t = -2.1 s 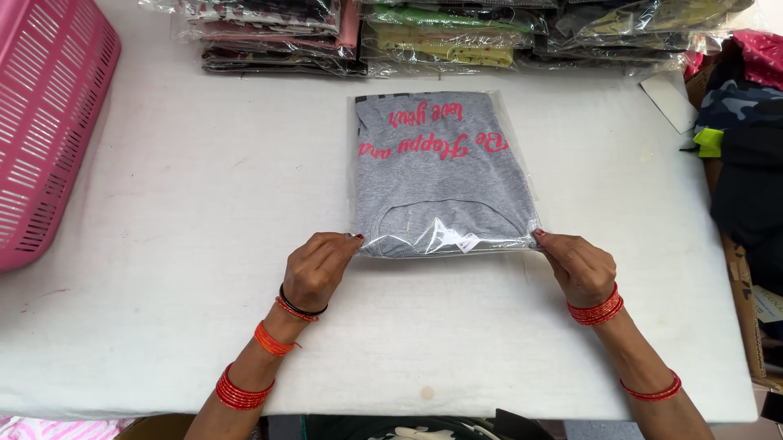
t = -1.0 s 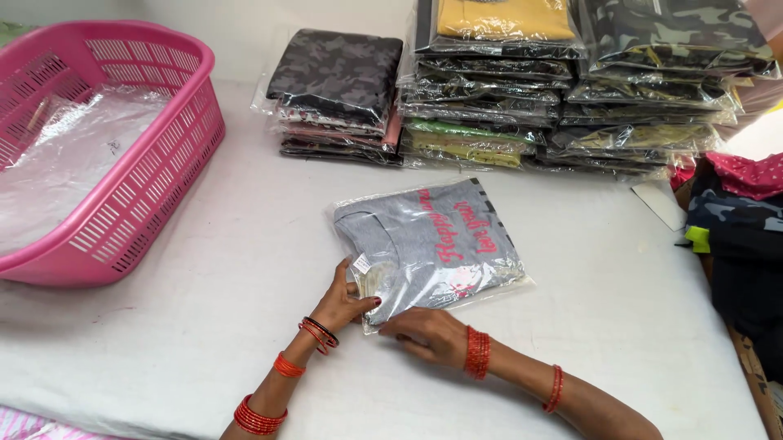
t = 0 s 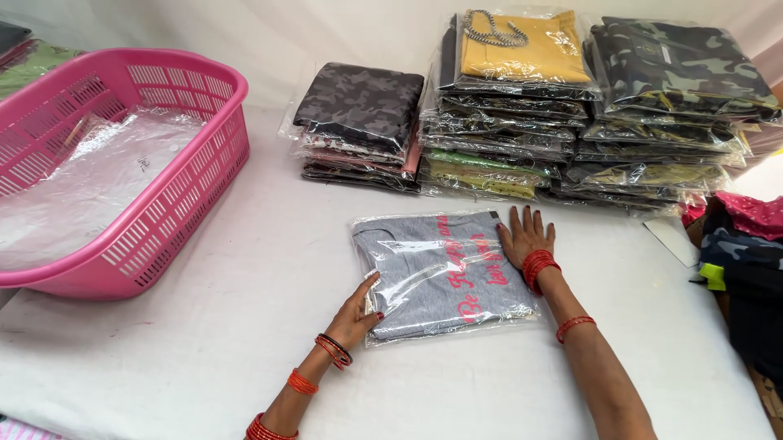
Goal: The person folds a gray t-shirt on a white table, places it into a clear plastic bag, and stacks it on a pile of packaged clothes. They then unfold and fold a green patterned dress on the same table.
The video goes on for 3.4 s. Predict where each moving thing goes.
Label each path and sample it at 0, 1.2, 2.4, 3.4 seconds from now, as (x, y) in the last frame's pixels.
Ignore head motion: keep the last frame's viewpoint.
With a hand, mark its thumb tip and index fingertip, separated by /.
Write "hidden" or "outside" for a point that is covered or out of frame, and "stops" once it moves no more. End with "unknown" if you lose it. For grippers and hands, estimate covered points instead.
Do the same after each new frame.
gray t-shirt in clear plastic bag: (443, 271) (433, 274) (353, 94) (361, 89)
left hand: (378, 318)/(377, 273) (380, 305)/(375, 270) (299, 112)/(276, 91) (293, 97)/(274, 76)
right hand: (495, 230)/(510, 207) (499, 282)/(510, 248) (397, 112)/(402, 85) (404, 150)/(400, 118)

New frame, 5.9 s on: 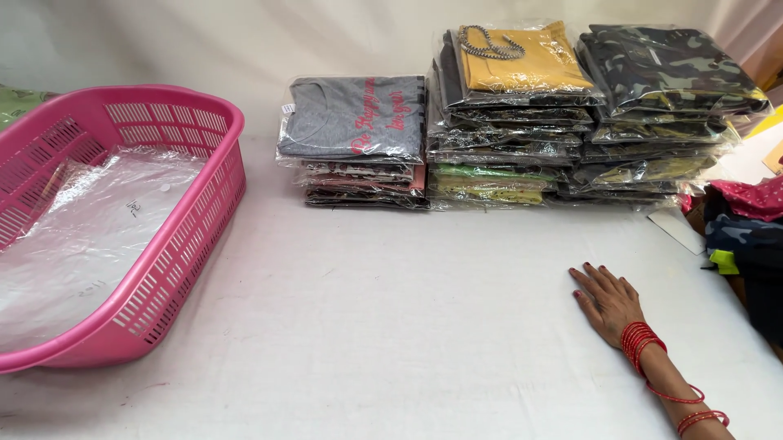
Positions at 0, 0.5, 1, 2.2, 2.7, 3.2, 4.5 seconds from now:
green leaf-patterned garment: hidden hidden hidden (504, 275) (613, 205) (594, 253) (456, 250)
right hand: (575, 295)/(571, 270) (577, 292)/(573, 266) (579, 287)/(575, 263) (623, 274)/(619, 265) outside unknown

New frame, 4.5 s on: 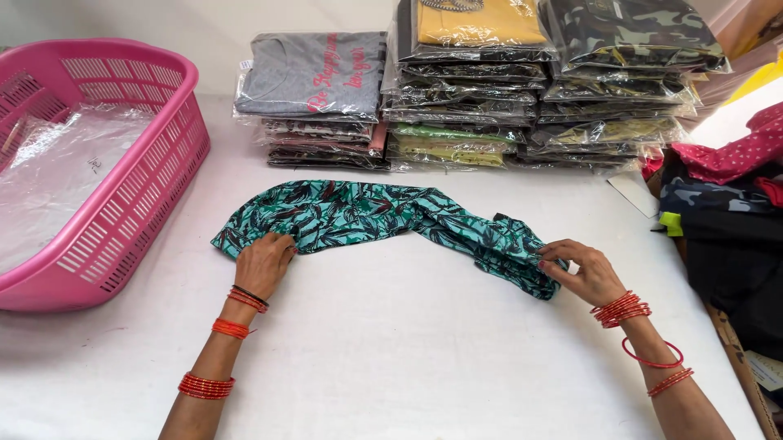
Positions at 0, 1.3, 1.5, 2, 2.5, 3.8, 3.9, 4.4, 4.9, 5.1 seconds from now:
green leaf-patterned garment: (385, 214) (417, 277) (393, 270) (404, 262) (386, 255) (408, 211) (407, 212) (399, 215) (389, 240) (388, 241)
left hand: (292, 250)/(289, 244) (197, 311)/(197, 309) (249, 273)/(251, 254) (319, 241)/(321, 215) (259, 176)/(246, 142) (284, 270)/(274, 254) (269, 284)/(262, 266) (187, 236)/(198, 230) (196, 274)/(206, 263) (195, 271)/(205, 258)
right hand: (545, 265)/(542, 262) (742, 142)/(728, 144) (680, 107)/(694, 92) (578, 320)/(559, 279) (616, 287)/(622, 250) (608, 283)/(620, 252) (627, 287)/(636, 260) (652, 256)/(650, 249) (640, 277)/(634, 242) (630, 275)/(616, 248)

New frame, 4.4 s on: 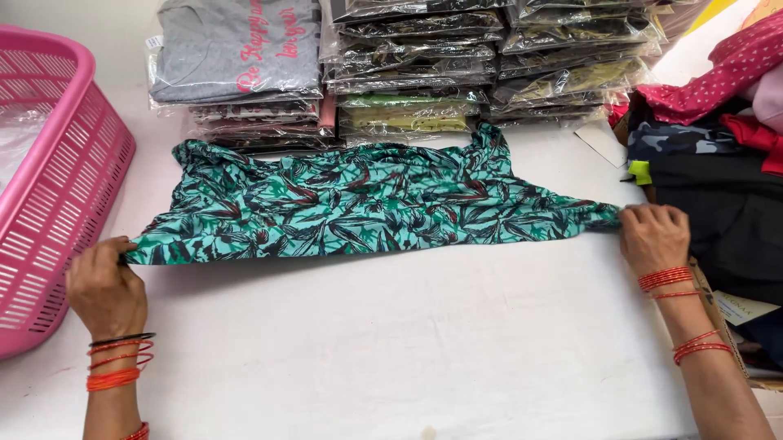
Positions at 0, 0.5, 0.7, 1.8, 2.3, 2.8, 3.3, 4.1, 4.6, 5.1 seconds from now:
green leaf-patterned garment: (361, 210) (354, 238) (353, 240) (363, 251) (359, 283) (365, 280) stops
left hand: (114, 270)/(127, 262) (137, 308)/(147, 294) (136, 305)/(145, 288) (112, 328)/(125, 317) (98, 396)/(116, 385) (377, 293)/(385, 263) (360, 241)/(370, 220) (405, 233)/(403, 229) (394, 236)/(399, 229) (451, 222)/(450, 218)
right hand: (627, 222)/(625, 215) (616, 245)/(609, 210) (607, 244)/(592, 219) (690, 249)/(673, 229) (699, 299)/(682, 288) (520, 293)/(510, 257) (585, 245)/(588, 218) (489, 249)/(487, 238) (486, 222)/(485, 220) (479, 225)/(491, 221)

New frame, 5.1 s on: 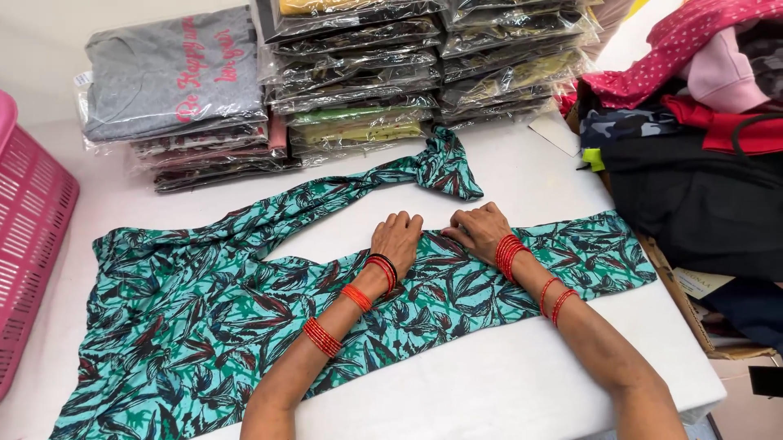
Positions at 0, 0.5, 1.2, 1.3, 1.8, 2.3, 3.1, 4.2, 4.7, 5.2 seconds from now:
green leaf-patterned garment: (324, 308) (324, 308) (326, 305) (324, 304) (328, 304) (324, 326) (340, 319) (355, 279) (341, 285) (341, 286)
left hand: (418, 234)/(417, 230) (433, 239)/(423, 235) (466, 238)/(474, 232) (468, 238)/(474, 232) (488, 252)/(478, 234) (519, 303)/(519, 289) (306, 285)/(305, 285) (317, 244)/(328, 235) (312, 371)/(322, 353) (284, 336)/(307, 322)
right hand: (447, 233)/(459, 227) (596, 227)/(604, 214) (626, 230)/(632, 225) (633, 225)/(638, 221) (681, 216)/(686, 201) (774, 294)/(773, 288) unknown

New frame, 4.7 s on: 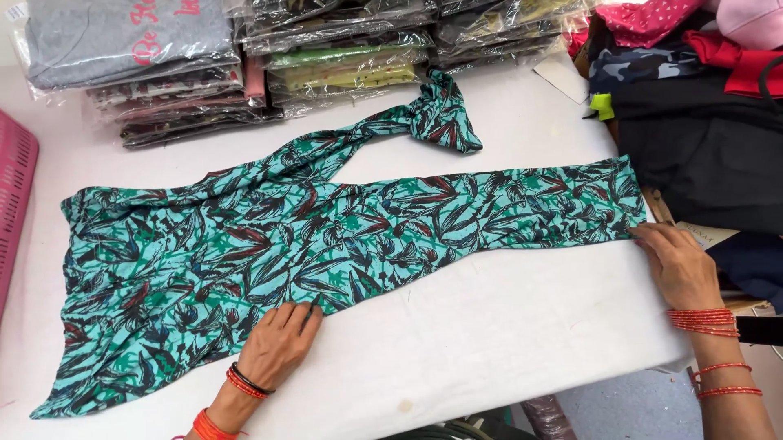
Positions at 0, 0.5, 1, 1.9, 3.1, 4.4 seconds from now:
left hand: (303, 325)/(313, 307) (273, 292)/(297, 277) (279, 279)/(285, 262) (291, 316)/(292, 299) (449, 183)/(451, 174) (470, 279)/(472, 266)
right hand: (641, 246)/(636, 230) (652, 244)/(648, 235) (618, 250)/(616, 235) (632, 260)/(618, 248) (510, 289)/(507, 280) (592, 205)/(638, 198)

